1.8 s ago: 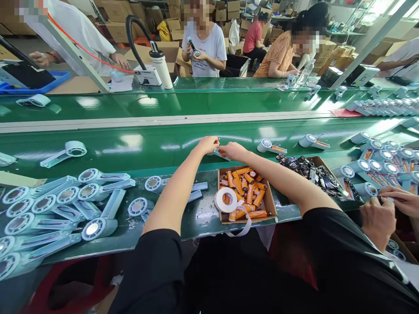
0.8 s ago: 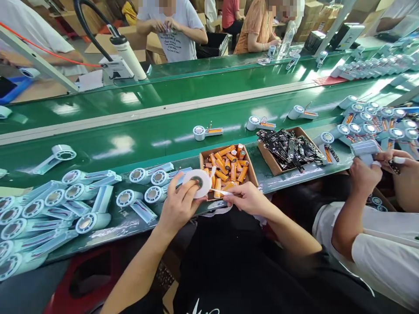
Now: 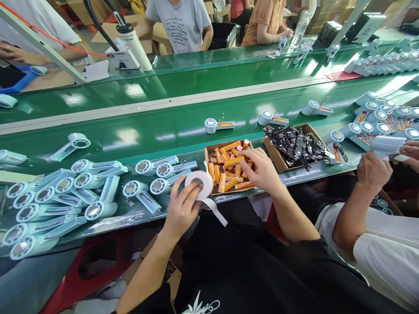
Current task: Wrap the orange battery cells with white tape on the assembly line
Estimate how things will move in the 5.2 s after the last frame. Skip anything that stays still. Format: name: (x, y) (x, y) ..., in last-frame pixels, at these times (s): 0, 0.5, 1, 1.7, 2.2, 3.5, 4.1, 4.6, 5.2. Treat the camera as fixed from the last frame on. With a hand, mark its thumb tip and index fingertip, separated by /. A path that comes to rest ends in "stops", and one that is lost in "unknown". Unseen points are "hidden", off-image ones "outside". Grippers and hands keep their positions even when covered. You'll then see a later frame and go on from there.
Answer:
white tape roll: (199, 185) (214, 195) (217, 196) (230, 192) (222, 172) stops
light blue fan housing: (173, 169) (173, 169) (173, 169) (173, 169) (169, 170) (190, 128) (196, 136) (195, 135) (199, 135)
orange battery cell: hidden (239, 180) (234, 188) (252, 172) (287, 165) (246, 135) (203, 127) hidden hidden
left hand: (197, 197)/(203, 188) (209, 203)/(221, 198) (209, 204)/(223, 200) (233, 198)/(236, 192) (177, 170)/(179, 170) (188, 139)/(192, 138) (199, 131)/(198, 133) (204, 128)/(202, 130) (209, 129)/(205, 128)
right hand: (239, 163)/(234, 157) (234, 179)/(238, 174) (234, 195)/(225, 180) (254, 168)/(265, 157) (277, 171)/(291, 155) (246, 137)/(251, 125) (201, 133)/(200, 127) (203, 140)/(201, 136) (244, 117)/(245, 113)

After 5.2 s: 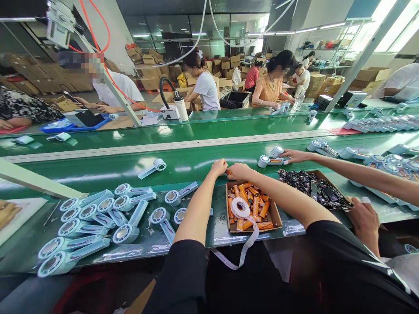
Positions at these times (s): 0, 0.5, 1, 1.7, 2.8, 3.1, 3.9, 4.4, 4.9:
white tape roll: (240, 208) (244, 209) (225, 198) (196, 214) (223, 228) (227, 229) (259, 236) (245, 212) (245, 212)
light blue fan housing: (225, 171) (231, 171) (229, 164) (252, 161) stops
light blue fan housing: (179, 194) (179, 194) (179, 194) (179, 194) (179, 194) (179, 194) (179, 194) (181, 193) (202, 169)
orange battery cell: hidden hidden hidden hidden (250, 221) (246, 229) (294, 181) (308, 204) (286, 167)
left hand: (231, 166)/(228, 165) (245, 219)/(245, 208) (230, 212)/(231, 203) (207, 224)/(205, 215) (216, 236)/(229, 232) (225, 234)/(234, 232) (259, 238)/(264, 230) (186, 197)/(185, 195) (196, 176)/(203, 175)
right hand: (264, 160)/(264, 157) (231, 174)/(231, 171) (231, 167)/(231, 165) (236, 245)/(236, 241) (250, 221)/(241, 206) (245, 229)/(235, 216) (284, 185)/(293, 176) (299, 208)/(320, 207) (277, 172)/(285, 158)

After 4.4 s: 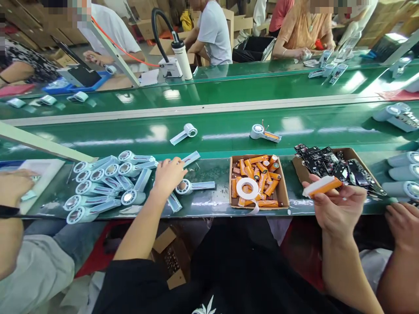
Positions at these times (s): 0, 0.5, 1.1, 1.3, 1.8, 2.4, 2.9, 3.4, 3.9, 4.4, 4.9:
white tape roll: (247, 188) (247, 188) (247, 188) (247, 188) (247, 188) (247, 188) (247, 188) (246, 195) (221, 191) (232, 207) (238, 214)
light blue fan housing: (179, 164) (202, 140) (223, 141) (226, 141) (232, 138) (285, 142) stops
light blue fan housing: (185, 133) (185, 133) (185, 133) (185, 133) (185, 138) (193, 164) (193, 169) stops
orange battery cell: (325, 187) (308, 141) (229, 136) (234, 141) (253, 142) (296, 145) stops
orange battery cell: hidden hidden hidden hidden hidden hidden hidden hidden hidden (264, 192) (255, 202)
left hand: (185, 169)/(184, 166) (196, 147)/(205, 146) (224, 135)/(226, 137) (227, 135)/(228, 136) (213, 131)/(208, 122) (184, 165)/(184, 167) (197, 164)/(198, 160) (244, 206)/(253, 200) (216, 204)/(225, 201) (224, 219)/(236, 213) (226, 222)/(243, 219)
right hand: (314, 193)/(342, 194) (295, 149)/(312, 128) (227, 141)/(225, 135) (232, 145)/(230, 139) (235, 146)/(232, 142) (276, 200)/(270, 198) (305, 219)/(298, 215) (263, 222)/(255, 212) (260, 202)/(255, 192) (272, 202)/(271, 191) (264, 213)/(257, 215)

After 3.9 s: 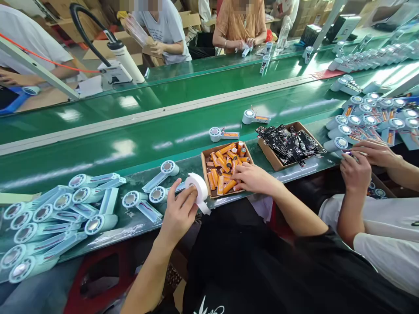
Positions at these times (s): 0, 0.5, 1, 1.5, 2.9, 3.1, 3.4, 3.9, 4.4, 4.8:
white tape roll: (196, 188) (210, 199) (217, 203) (216, 199) (226, 176) stops
light blue fan housing: (163, 174) (163, 174) (163, 174) (163, 174) (164, 172) (166, 165) (186, 162) (195, 140) stops
orange battery cell: hidden (231, 177) (223, 188) (226, 192) (256, 178) (255, 179) (259, 178) (217, 138) (200, 133) (200, 138)
left hand: (193, 201)/(200, 195) (204, 212)/(213, 203) (206, 214)/(220, 206) (207, 207)/(217, 204) (175, 169)/(162, 169) (174, 171)/(172, 163) (187, 166)/(185, 161) (193, 145)/(196, 145) (198, 133)/(198, 133) (196, 130)/(196, 130)
right hand: (236, 186)/(230, 179) (240, 183)/(237, 173) (237, 194)/(229, 197) (229, 197)/(221, 183) (257, 182)/(270, 177) (256, 184)/(266, 169) (260, 186)/(267, 174) (226, 144)/(227, 132) (206, 138)/(202, 135) (206, 142)/(203, 141)

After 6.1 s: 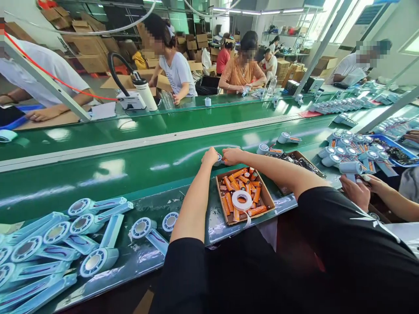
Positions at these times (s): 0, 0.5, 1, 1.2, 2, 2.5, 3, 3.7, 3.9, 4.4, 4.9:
white tape roll: (242, 200) (241, 198) (214, 215) (200, 210) (235, 228) (236, 233) (239, 222) (238, 201) stops
light blue fan housing: (219, 160) (226, 157) (256, 152) stops
light blue fan housing: (174, 222) (174, 222) (174, 222) (174, 222) (174, 222) (174, 222) (174, 222) (174, 222) (188, 212) (202, 168) (206, 168)
orange battery cell: (230, 158) (233, 157) (263, 152) stops
orange battery cell: hidden hidden hidden hidden (269, 204) (262, 216) (272, 201) (289, 198) (296, 196) (240, 155) (210, 160)
left hand: (217, 152)/(217, 151) (240, 210)/(243, 205) (213, 225)/(222, 217) (204, 223)/(209, 216) (229, 241)/(244, 229) (229, 242)/(241, 235) (245, 230)/(249, 221) (191, 221)/(189, 212) (184, 218)/(187, 213) (199, 170)/(201, 170) (206, 172)/(205, 170)
right hand: (227, 164)/(225, 162) (231, 159)/(228, 156) (247, 272)/(247, 272) (247, 249)/(237, 239) (256, 213)/(259, 210) (254, 222)/(243, 207) (257, 205)/(253, 195) (286, 204)/(286, 191) (291, 201)/(291, 188) (237, 160)/(235, 147) (212, 166)/(207, 160)

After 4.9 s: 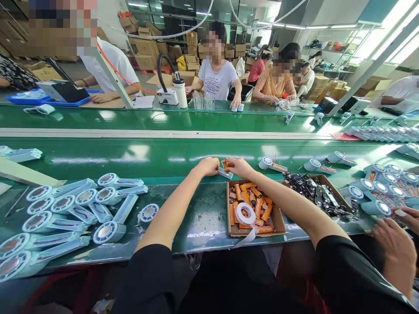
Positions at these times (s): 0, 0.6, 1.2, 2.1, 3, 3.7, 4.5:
white tape roll: (245, 214) (245, 214) (245, 214) (243, 213) (234, 227) (247, 243) (262, 233)
light blue fan housing: (219, 171) (222, 170) (228, 169) (254, 169) stops
orange battery cell: (226, 164) (226, 171) (238, 166) (268, 170) stops
orange battery cell: hidden hidden hidden hidden (271, 212) (257, 226) (285, 218)
left hand: (218, 174)/(218, 173) (222, 162)/(223, 164) (223, 158)/(222, 156) (240, 223)/(248, 217) (227, 237)/(240, 232) (240, 250)/(249, 249) (260, 241)/(268, 235)
right hand: (225, 170)/(221, 163) (226, 176)/(223, 172) (238, 158)/(233, 156) (255, 248)/(247, 235) (279, 204)/(268, 191) (257, 227)/(248, 225) (282, 218)/(287, 203)

